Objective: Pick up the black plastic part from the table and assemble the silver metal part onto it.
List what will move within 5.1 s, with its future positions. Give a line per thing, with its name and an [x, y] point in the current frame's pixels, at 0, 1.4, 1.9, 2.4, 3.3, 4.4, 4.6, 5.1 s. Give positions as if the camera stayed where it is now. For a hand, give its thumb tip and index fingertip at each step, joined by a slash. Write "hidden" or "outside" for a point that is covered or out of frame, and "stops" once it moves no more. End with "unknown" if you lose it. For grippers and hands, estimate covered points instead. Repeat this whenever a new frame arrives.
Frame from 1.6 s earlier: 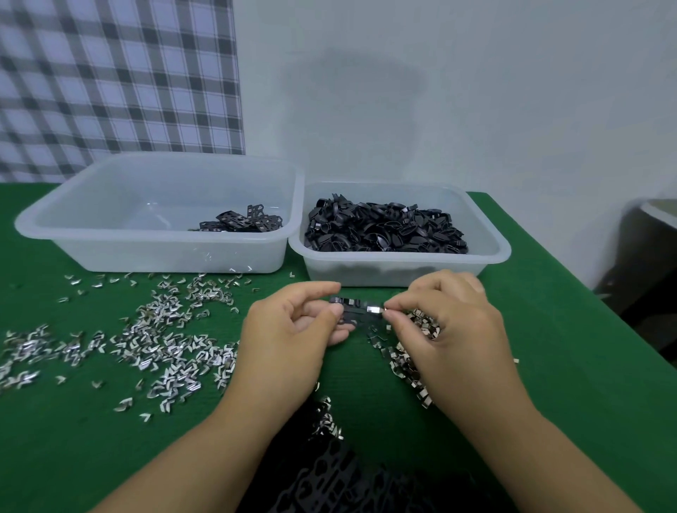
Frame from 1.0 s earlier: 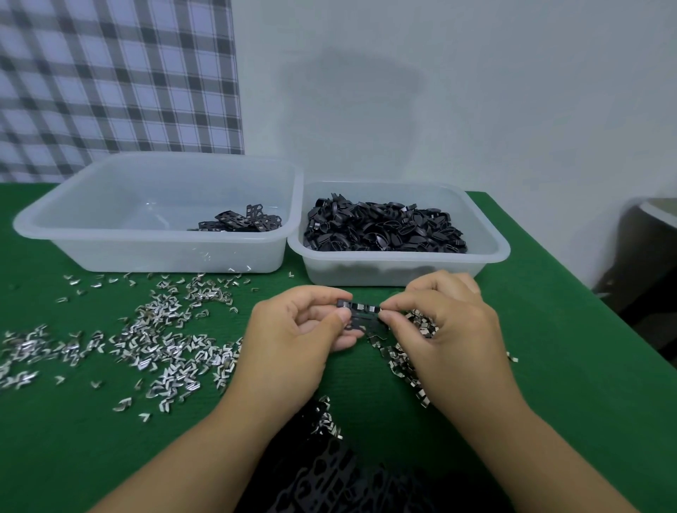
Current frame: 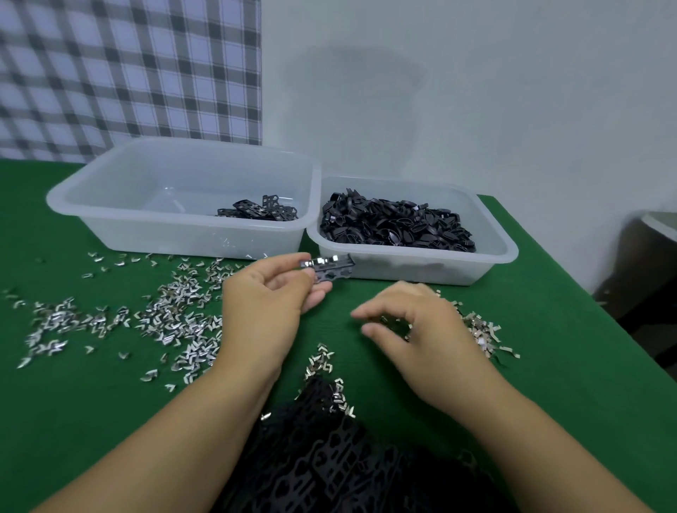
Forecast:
black perforated plastic plate: [328, 268] [361, 295] [361, 294] [362, 298] [336, 277] [365, 293] [366, 295] [373, 292]
small bent silver metal clip: hidden hidden hidden hidden [324, 358] [375, 289] [375, 291] hidden
left hand: [314, 271]/[314, 255] [361, 300]/[360, 290] [366, 306]/[370, 295] [359, 299]/[349, 278] [317, 275]/[304, 265] [358, 298]/[363, 282] [358, 299]/[366, 286] [366, 299]/[373, 282]
right hand: [358, 323]/[344, 313] [372, 293]/[369, 288] [375, 291]/[375, 288] [362, 297]/[354, 295] [319, 356]/[316, 349] [379, 293]/[378, 286] [380, 294]/[380, 287] [372, 299]/[364, 289]

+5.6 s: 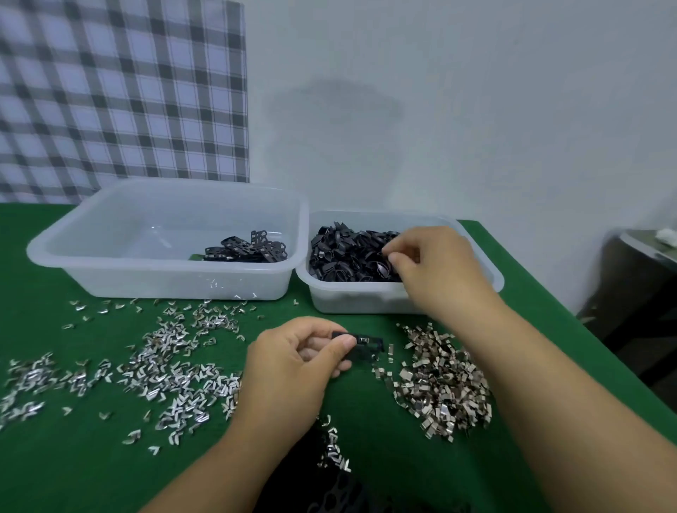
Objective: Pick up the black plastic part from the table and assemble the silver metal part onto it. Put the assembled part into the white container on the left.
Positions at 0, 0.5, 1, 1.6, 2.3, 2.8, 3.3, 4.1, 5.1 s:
black perforated plastic plate: [360, 346] [360, 347] [356, 342] [358, 341] [356, 343] [361, 343] [354, 337] [258, 244] hidden
small black plastic cap: hidden hidden [388, 316] [380, 334] [379, 337] [377, 339] [370, 334] hidden hidden
left hand: [349, 341]/[352, 341] [350, 340]/[350, 343] [342, 330]/[344, 335] [341, 327]/[345, 333] [340, 330]/[345, 334] [346, 334]/[354, 335] [339, 330]/[352, 327] [315, 304]/[339, 323] [326, 493]/[332, 466]
right hand: [391, 252]/[379, 250] [389, 264]/[383, 259] [387, 314]/[382, 311] [382, 336]/[376, 324] [379, 342]/[375, 331] [380, 338]/[369, 336] [371, 338]/[366, 334] [257, 221]/[258, 206] [405, 487]/[396, 498]

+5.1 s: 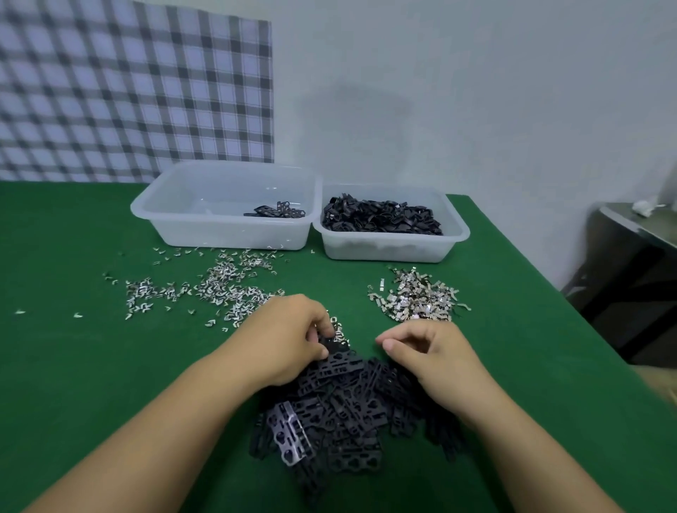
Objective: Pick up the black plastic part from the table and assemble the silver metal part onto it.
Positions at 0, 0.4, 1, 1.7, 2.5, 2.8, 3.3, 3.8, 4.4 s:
black perforated plastic plate: [333, 346] [353, 301] [368, 262] [352, 272] [352, 283] [347, 281] [360, 278] stops
left hand: [332, 347]/[336, 334] [340, 296]/[341, 300] [358, 261]/[359, 252] [345, 272]/[348, 265] [365, 278]/[366, 280] [356, 270]/[356, 280] [355, 280]/[351, 263] [359, 281]/[355, 273] [359, 281]/[357, 273]
right hand: [380, 342]/[373, 344] [388, 304]/[377, 310] [381, 257]/[377, 244] [382, 278]/[380, 283] [365, 286]/[360, 274] [356, 288]/[358, 281] [371, 272]/[371, 270] [371, 276]/[369, 273] [364, 277]/[364, 275]

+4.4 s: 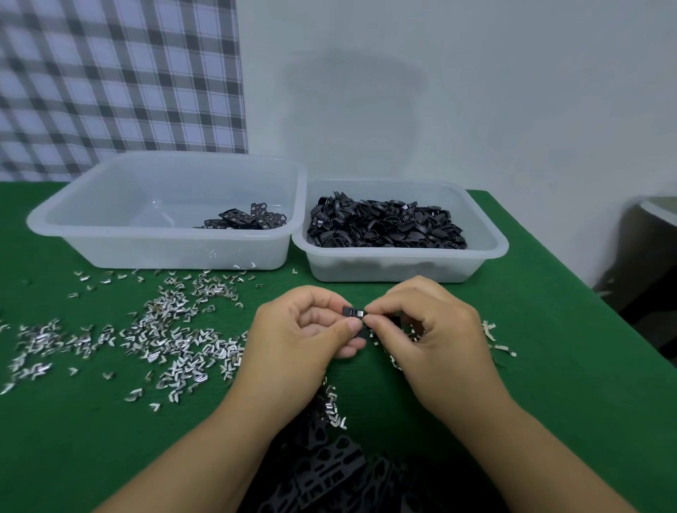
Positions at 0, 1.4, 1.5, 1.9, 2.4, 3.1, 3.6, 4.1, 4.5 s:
black perforated plastic plate: [363, 320] [360, 317] [361, 318] [359, 321] [346, 312] [353, 314] [350, 313] [359, 319] [368, 333]
flat silver metal strip: [360, 313] [361, 309] [361, 309] hidden hidden [338, 306] [337, 305] hidden hidden
left hand: [358, 323]/[356, 315] [353, 317]/[351, 312] [355, 319]/[354, 313] [354, 325]/[355, 317] [353, 321]/[350, 312] [337, 313]/[349, 301] [337, 312]/[349, 301] [349, 317]/[366, 303] [373, 324]/[376, 321]
right hand: [366, 318]/[366, 316] [375, 308]/[376, 309] [373, 311]/[374, 310] [362, 320]/[363, 318] [350, 315]/[349, 318] [407, 304]/[396, 306] [393, 299]/[380, 293] [386, 305]/[391, 302] [374, 303]/[384, 316]

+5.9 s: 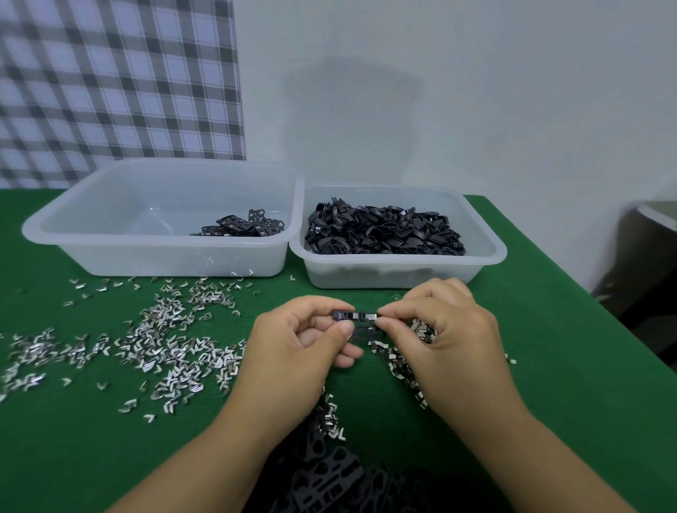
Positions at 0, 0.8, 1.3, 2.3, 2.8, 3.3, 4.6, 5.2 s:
black perforated plastic plate: [359, 324] [359, 324] [360, 326] [340, 308] [341, 310] [342, 313] [348, 321] [347, 318]
flat silver metal strip: [353, 315] [353, 316] [354, 319] [331, 300] [331, 301] [332, 304] hidden hidden
flat silver metal strip: [371, 316] [371, 317] [369, 319] [348, 299] [346, 302] [349, 304] hidden hidden
left hand: [348, 324]/[359, 312] [349, 324]/[358, 312] [347, 325]/[361, 317] [321, 307]/[331, 294] [321, 308]/[331, 294] [323, 311]/[334, 296] [345, 321]/[346, 313] [349, 323]/[350, 319]
right hand: [378, 322]/[378, 316] [377, 322]/[379, 318] [375, 325]/[373, 318] [354, 333]/[359, 326] [309, 407]/[317, 405] [307, 408]/[301, 402] [359, 322]/[354, 313] [361, 315]/[360, 314]

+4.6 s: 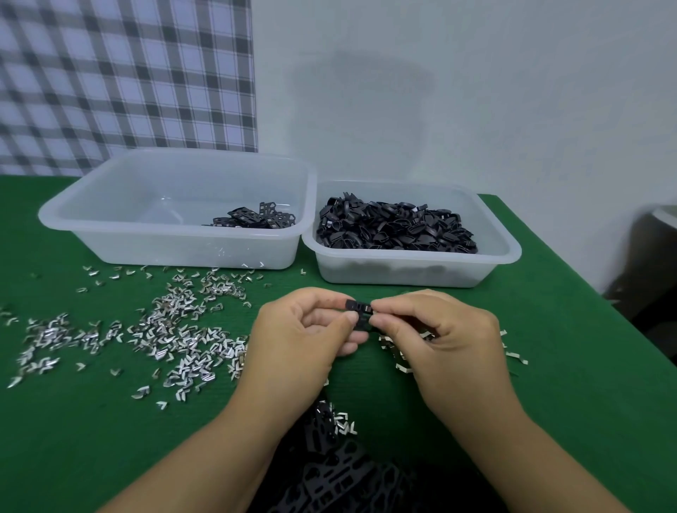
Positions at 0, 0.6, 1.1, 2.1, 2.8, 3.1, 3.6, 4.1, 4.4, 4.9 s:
left hand: [357, 315]/[359, 307] [361, 317]/[363, 313] [360, 321]/[366, 307] [333, 305]/[332, 287] [336, 306]/[335, 290] [343, 308]/[348, 294] [353, 314]/[356, 302] [359, 318]/[362, 305] [362, 320]/[366, 308] [354, 318]/[368, 311]
right hand: [373, 317]/[368, 307] [374, 310]/[374, 309] [370, 314]/[368, 314] [345, 421]/[342, 416] [347, 382]/[348, 386] [377, 328]/[375, 318] [394, 316]/[389, 306] [379, 319]/[380, 314] [385, 316]/[388, 313] [373, 322]/[364, 304]

